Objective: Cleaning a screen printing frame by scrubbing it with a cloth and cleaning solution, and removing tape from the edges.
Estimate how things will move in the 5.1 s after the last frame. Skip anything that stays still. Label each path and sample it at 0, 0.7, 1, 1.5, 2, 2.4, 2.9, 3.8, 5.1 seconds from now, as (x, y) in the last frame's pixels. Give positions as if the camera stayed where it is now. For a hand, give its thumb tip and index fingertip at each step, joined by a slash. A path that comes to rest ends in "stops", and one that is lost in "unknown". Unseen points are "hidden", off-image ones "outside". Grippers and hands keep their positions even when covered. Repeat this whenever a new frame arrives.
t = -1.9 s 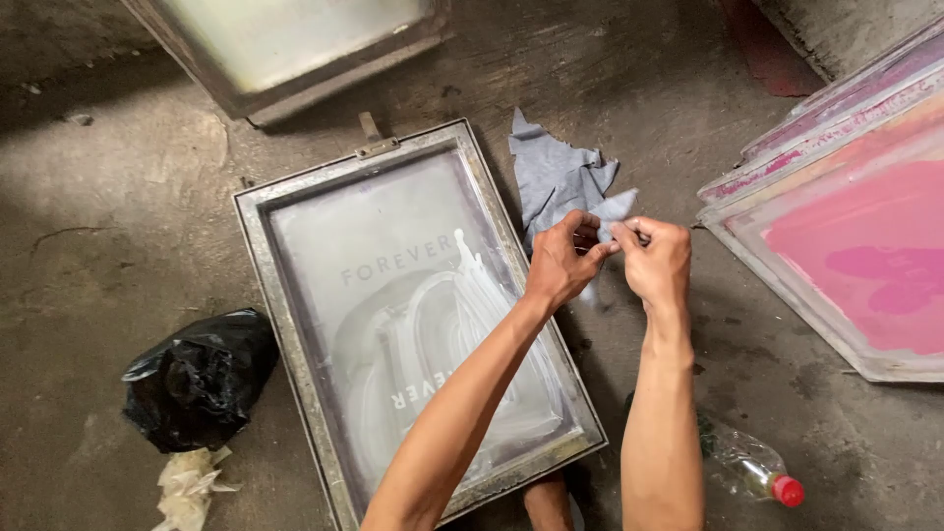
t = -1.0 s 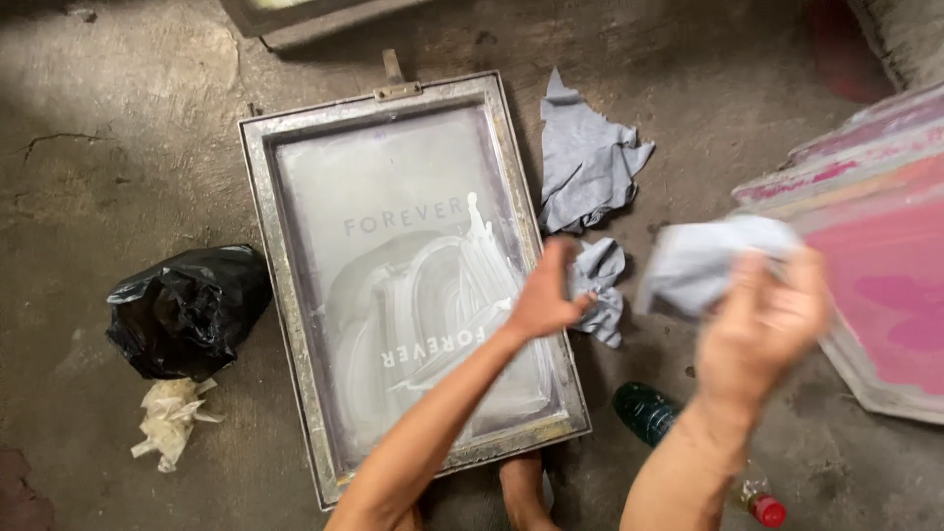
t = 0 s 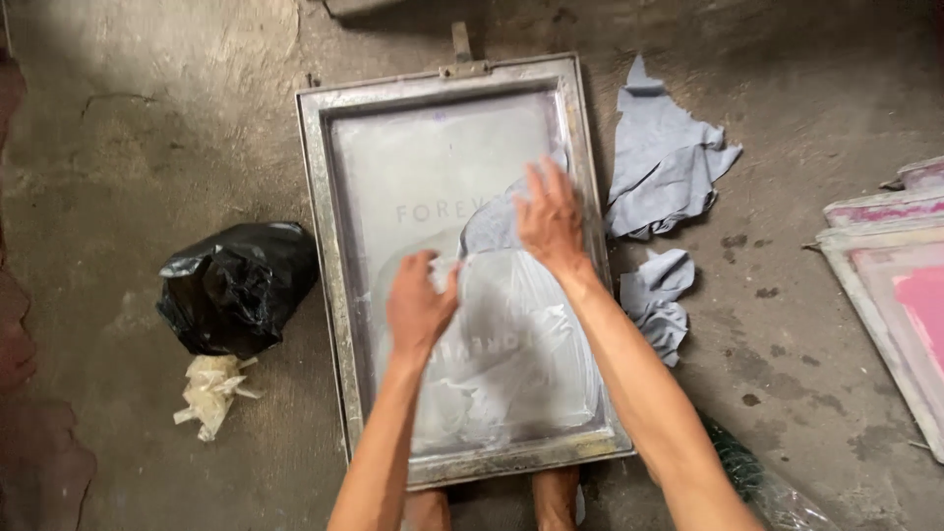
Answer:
small blue-grey rag: (509, 218) (506, 235) (418, 274) (490, 311) (563, 357) (528, 381) (529, 352) (398, 439) (530, 344)
left hand: (458, 271)/(437, 257) (343, 376)/(348, 373) (340, 379)/(353, 379) (341, 379)/(350, 383) (343, 376)/(348, 383) (348, 373)/(346, 380) (342, 376)/(348, 378) (332, 389)/(339, 367) (342, 391)/(341, 368)
right hand: (514, 192)/(528, 164) (463, 264)/(515, 225) (367, 327)/(404, 267) (471, 354)/(487, 289) (512, 393)/(574, 358) (542, 376)/(536, 367) (477, 358)/(527, 335) (397, 496)/(381, 454) (525, 347)/(522, 325)

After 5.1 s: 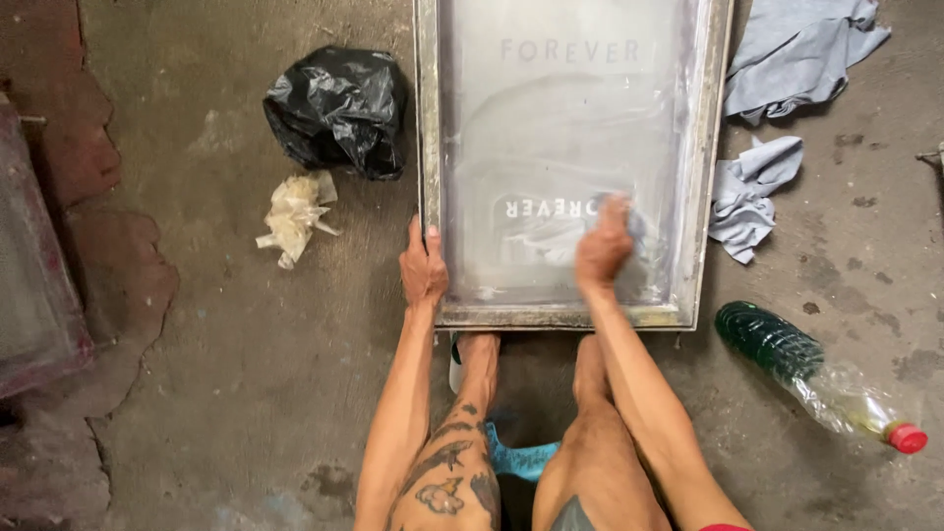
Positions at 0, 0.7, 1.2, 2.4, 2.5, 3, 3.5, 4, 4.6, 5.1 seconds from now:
small blue-grey rag: (614, 218) (565, 243) (656, 269) (522, 246) (508, 259) (597, 264) (504, 277) (498, 196) (493, 141) (569, 91)
right hand: (608, 221)/(609, 199) (545, 255)/(539, 229) (651, 278)/(651, 263) (520, 263)/(515, 248) (502, 267)/(498, 259) (546, 282)/(534, 286) (526, 278)/(509, 276) (499, 208)/(495, 214) (483, 145)/(490, 155) (564, 101)/(556, 107)

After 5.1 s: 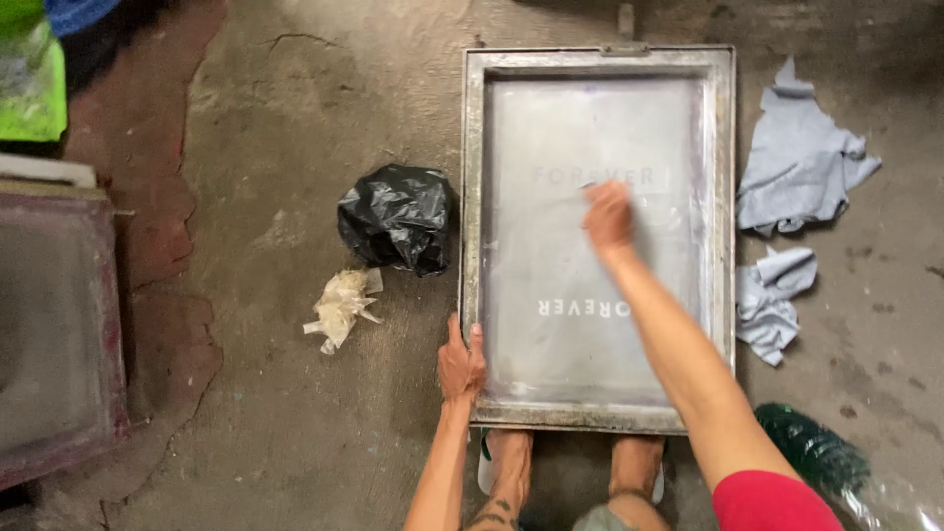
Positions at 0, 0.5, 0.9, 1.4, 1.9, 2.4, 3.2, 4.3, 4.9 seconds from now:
screen printing frame with FOREVER lettering: (594, 236) (599, 241) (601, 234) (607, 230) (601, 244) (602, 248) (608, 250) (575, 245) (652, 219)
small blue-grey rag: (597, 193) (661, 214) (688, 163) (507, 216) (673, 319) (528, 374) (417, 270) hidden hidden
small blue-grey rag: (771, 307) (771, 307) (771, 307) (771, 307) (771, 307) (771, 307) (771, 307) (756, 313) (931, 359)
left hand: (472, 326)/(458, 313) (477, 328)/(457, 312) (477, 324)/(461, 310) (476, 321)/(460, 308) (476, 326)/(460, 314) (475, 339)/(459, 321) (362, 242)/(340, 243) (745, 321)/(706, 288) (827, 278)/(772, 234)
right hand: (593, 201)/(585, 206) (648, 220)/(631, 210) (681, 163)/(671, 167) (507, 229)/(500, 232) (672, 329)/(662, 315) (543, 365)/(533, 368) (420, 264)/(405, 254) (791, 343)/(795, 339) outside

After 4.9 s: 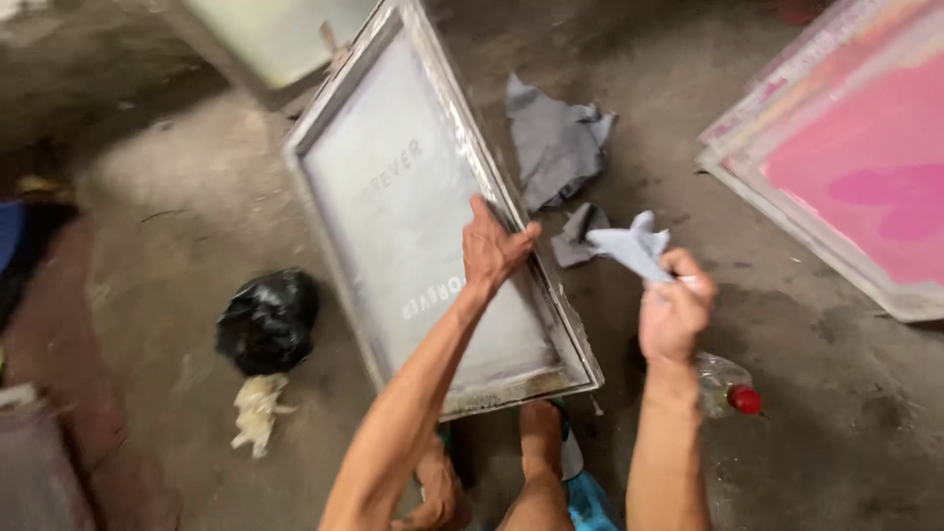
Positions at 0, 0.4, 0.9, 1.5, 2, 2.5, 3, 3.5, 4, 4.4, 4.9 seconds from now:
screen printing frame with FOREVER lettering: (431, 236) (345, 213) (381, 262) (440, 270) (433, 261) (433, 261) (433, 261) (433, 264) (433, 260) (438, 254) (441, 256)
small blue-grey rag: (634, 248) (603, 256) (569, 271) (476, 335) (476, 335) (459, 334) (455, 341) (455, 341) (455, 341) (459, 328) (450, 324)
plastic bottle with red cap and green liquid: (711, 383) (711, 383) (711, 383) (711, 383) (598, 311) (610, 309) (597, 310) (653, 333) (695, 360) stops
left hand: (532, 226)/(490, 212) (322, 202)/(298, 188) (292, 333)/(284, 307) (355, 351)/(354, 333) (391, 354)/(375, 353) (423, 349)/(415, 352) (392, 381)/(388, 384) (359, 414)/(362, 412) (360, 404)/(377, 404) (363, 403)/(378, 402) (363, 404)/(381, 410)
right hand: (652, 284)/(659, 269) (652, 305)/(654, 292) (594, 259)/(597, 256) (587, 421)/(615, 417) (583, 344)/(574, 304) (550, 324)/(541, 309) (540, 326)/(535, 317) (636, 352)/(649, 312) (534, 408)/(530, 390) (430, 386)/(432, 340) (426, 383)/(427, 325)

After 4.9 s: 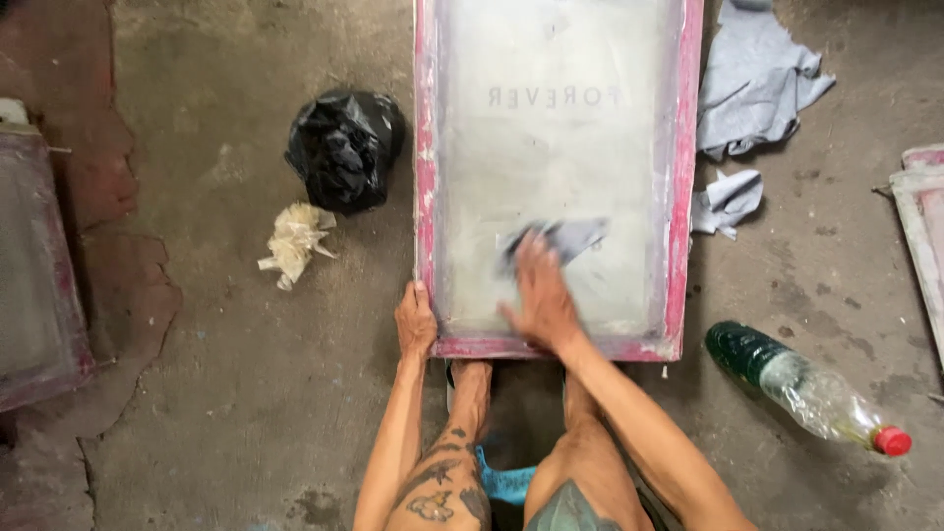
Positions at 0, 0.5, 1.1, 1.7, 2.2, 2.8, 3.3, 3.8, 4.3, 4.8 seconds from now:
screen printing frame with FOREVER lettering: (555, 162) (554, 164) (558, 160) (554, 159) (551, 159) (551, 146) (684, 101) (755, 154) (697, 181) (582, 196)
small blue-grey rag: (552, 245) (517, 261) (513, 180) (621, 224) (599, 229) (560, 287) (777, 262) outside (882, 338) (652, 273)
left hand: (417, 285)/(427, 297) (419, 290)/(430, 298) (419, 286)/(431, 297) (419, 286)/(430, 297) (422, 285)/(431, 288) (419, 287)/(432, 266) (795, 369)/(686, 300) (609, 241)/(590, 230) (501, 251)/(481, 260) (435, 307)/(413, 315)
right hand: (502, 294)/(532, 236) (496, 300)/(497, 243) (480, 241)/(498, 187) (558, 261)/(607, 224) (573, 269)/(593, 232) (578, 282)/(567, 251) (887, 215)/(804, 211) (905, 281)/(907, 316) (860, 315)/(846, 326) (662, 271)/(660, 243)

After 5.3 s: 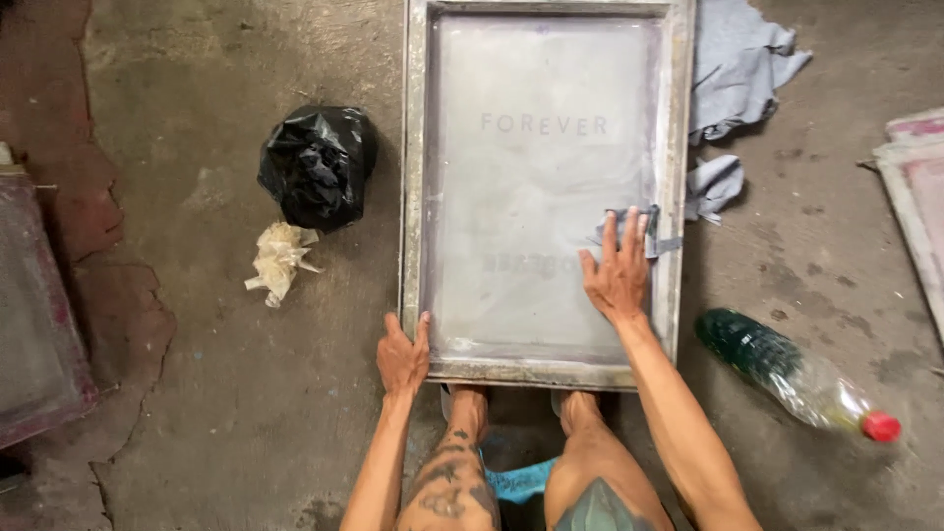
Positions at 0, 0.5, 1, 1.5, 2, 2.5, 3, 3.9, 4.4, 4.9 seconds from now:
small blue-grey rag: (631, 232) (474, 233) (469, 235) (506, 272) (618, 287) (479, 283) (542, 273) (620, 135) (615, 149) (555, 150)
right hand: (582, 252)/(608, 219) (437, 296)/(448, 244) (437, 305)/(448, 256) (456, 330)/(473, 280) (551, 317)/(574, 285) (474, 356)/(454, 318) (530, 339)/(522, 307) (552, 180)/(605, 138) (567, 189)/(598, 150) (522, 175)/(550, 146)

